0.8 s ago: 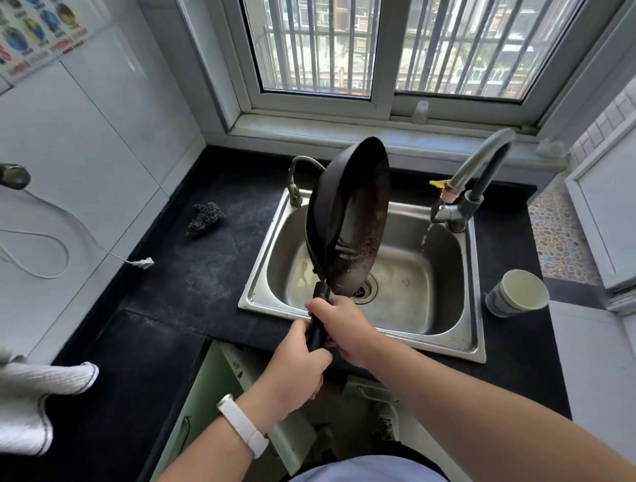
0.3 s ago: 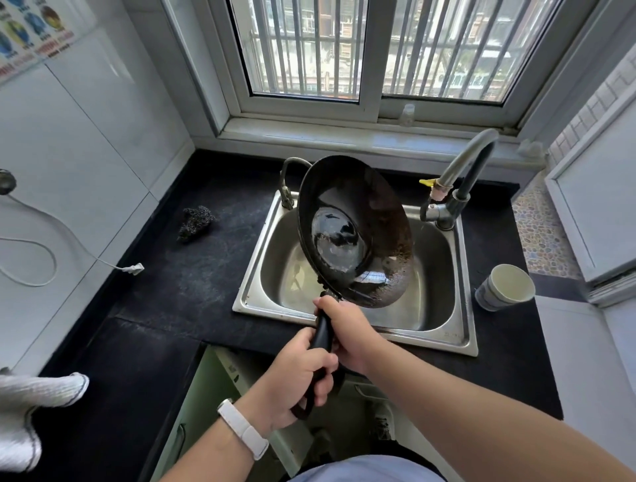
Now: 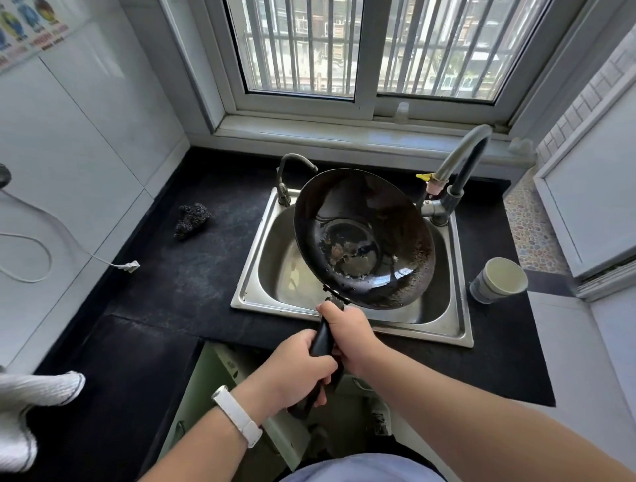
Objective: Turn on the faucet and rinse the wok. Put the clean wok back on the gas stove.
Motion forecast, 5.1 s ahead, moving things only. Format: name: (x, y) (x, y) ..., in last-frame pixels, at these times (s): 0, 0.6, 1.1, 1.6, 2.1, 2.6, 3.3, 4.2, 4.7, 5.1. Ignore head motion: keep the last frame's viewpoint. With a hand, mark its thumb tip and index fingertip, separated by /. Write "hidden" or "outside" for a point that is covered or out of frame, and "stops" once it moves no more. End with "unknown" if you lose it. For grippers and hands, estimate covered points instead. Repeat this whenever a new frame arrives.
black wok with a long handle: (364, 238) (367, 256) (355, 271) (382, 299) (313, 446) hidden hidden hidden hidden hidden
left hand: (329, 362)/(326, 357) (329, 397)/(321, 396) (342, 440)/(338, 435) outside outside outside unknown
right hand: (316, 309)/(327, 317) (314, 351)/(326, 359) (315, 395)/(333, 394) (373, 468)/(391, 456) outside outside unknown

